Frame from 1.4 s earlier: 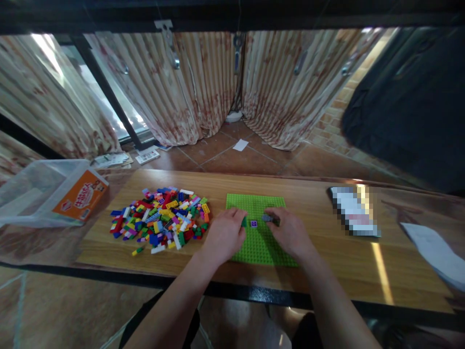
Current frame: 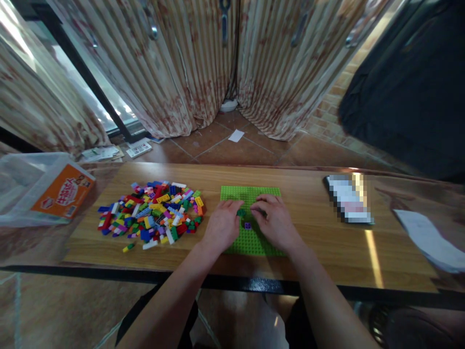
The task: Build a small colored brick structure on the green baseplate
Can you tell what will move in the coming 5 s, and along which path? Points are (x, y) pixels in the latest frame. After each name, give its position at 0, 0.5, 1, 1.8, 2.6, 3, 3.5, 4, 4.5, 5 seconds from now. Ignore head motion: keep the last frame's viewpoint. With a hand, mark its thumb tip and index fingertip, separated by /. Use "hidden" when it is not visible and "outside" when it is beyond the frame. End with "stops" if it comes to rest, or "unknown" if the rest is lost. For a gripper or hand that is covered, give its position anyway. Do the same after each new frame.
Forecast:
dark green brick: (241, 213) (244, 211) (242, 212) (237, 204) (236, 215) (236, 214) hidden hidden hidden (240, 215)
left hand: (236, 216)/(244, 205) (236, 216)/(244, 206) (236, 215)/(245, 205) (233, 209)/(239, 192) (230, 221)/(234, 202) (230, 220)/(238, 211) (226, 227)/(237, 213) (230, 222)/(236, 215) (229, 223)/(239, 217) (228, 215)/(236, 202)
right hand: (253, 210)/(248, 212) (248, 222)/(244, 224) (250, 210)/(246, 211) (244, 204)/(240, 203) (244, 215)/(239, 214) (244, 215)/(239, 215) (242, 215)/(238, 215) (242, 215)/(237, 214) (243, 214)/(237, 215) (263, 203)/(258, 200)

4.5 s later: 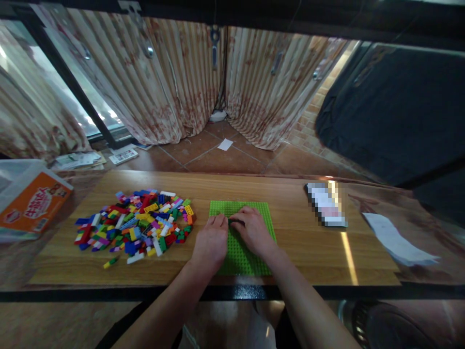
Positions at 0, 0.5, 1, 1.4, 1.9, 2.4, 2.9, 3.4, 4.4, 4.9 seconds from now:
left hand: (219, 231)/(229, 225) (218, 223)/(226, 210) (235, 238)/(237, 225) (232, 235)/(235, 224) (232, 235)/(236, 225) (232, 234)/(236, 225) (232, 233)/(236, 224) (230, 228)/(236, 221) (225, 224)/(229, 222) (225, 225)/(230, 223)
right hand: (233, 222)/(227, 223) (252, 210)/(247, 208) (245, 226)/(239, 221) (240, 224)/(236, 223) (239, 224)/(235, 223) (239, 224)/(235, 223) (239, 224)/(235, 223) (240, 225)/(235, 221) (236, 224)/(231, 222) (236, 224)/(231, 222)

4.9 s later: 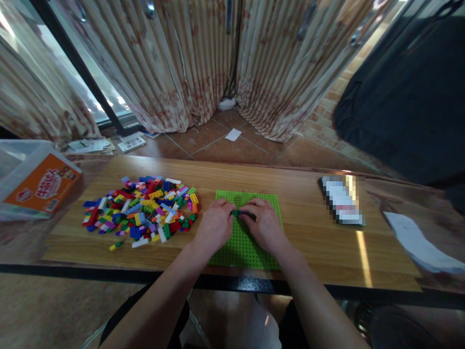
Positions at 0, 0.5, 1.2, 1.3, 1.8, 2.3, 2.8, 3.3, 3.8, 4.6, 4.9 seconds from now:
left hand: (231, 215)/(236, 214) (234, 215)/(237, 212) (234, 215)/(238, 217) (234, 216)/(237, 218) (234, 215)/(238, 218) (233, 215)/(238, 215) (236, 217)/(241, 213) (240, 217)/(244, 214) (244, 219)/(252, 213) (245, 224)/(251, 215) (246, 227)/(251, 215)
right hand: (242, 215)/(237, 213) (241, 215)/(237, 211) (240, 214)/(237, 213) (240, 214)/(237, 213) (241, 215)/(237, 213) (241, 216)/(238, 210) (255, 217)/(254, 214) (253, 216)/(249, 215) stops

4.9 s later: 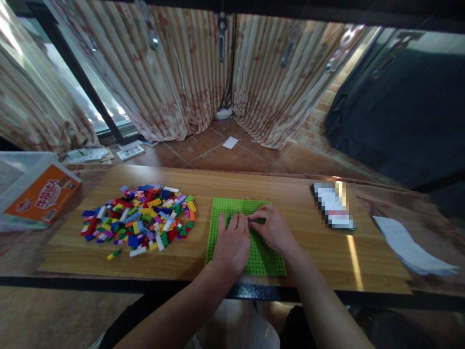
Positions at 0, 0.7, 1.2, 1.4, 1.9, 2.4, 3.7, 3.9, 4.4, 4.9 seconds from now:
left hand: (242, 233)/(248, 221) (244, 232)/(247, 221) (239, 230)/(248, 222) (235, 226)/(245, 216) (240, 222)/(244, 219) (245, 223)/(246, 221) (247, 222)/(247, 223) (248, 223)/(247, 224) (247, 223)/(247, 224) (223, 220)/(227, 211)

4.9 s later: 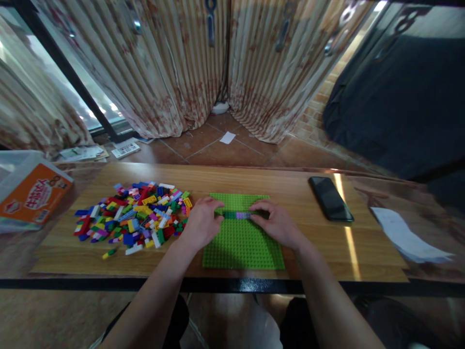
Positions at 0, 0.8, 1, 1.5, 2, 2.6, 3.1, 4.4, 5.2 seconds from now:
left hand: (220, 216)/(225, 207) (227, 217)/(231, 215) (228, 218)/(231, 218) (228, 218)/(231, 218) (230, 218)/(231, 217) (229, 218)/(232, 216) (229, 218)/(232, 215) (239, 222)/(243, 217) (241, 223)/(244, 216)
right hand: (252, 216)/(248, 213) (237, 218)/(233, 214) (238, 217)/(232, 214) (237, 217)/(232, 215) (238, 217)/(233, 215) (238, 218)/(234, 215) (248, 217)/(246, 215) (251, 213)/(248, 213) (255, 214)/(248, 212)

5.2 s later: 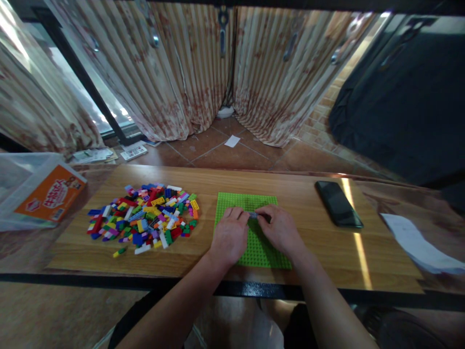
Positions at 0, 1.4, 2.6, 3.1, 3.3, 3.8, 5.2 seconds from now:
orange brick: (195, 214) (195, 214) hidden (192, 211) (200, 209) (206, 215) (206, 215)
yellow brick: (194, 205) (194, 205) (194, 205) (194, 205) (194, 205) (195, 205) (240, 217)
left hand: (247, 226)/(250, 219) (245, 225)/(249, 220) (197, 211)/(195, 202) (188, 213)/(195, 212) (198, 211)/(205, 210) (190, 208)/(200, 201) (241, 216)/(243, 216)
right hand: (261, 217)/(254, 215) (260, 216)/(253, 215) (253, 215)/(250, 215) (253, 215)/(250, 214) (254, 213)/(250, 213) (255, 214)/(252, 213) (243, 224)/(240, 214)

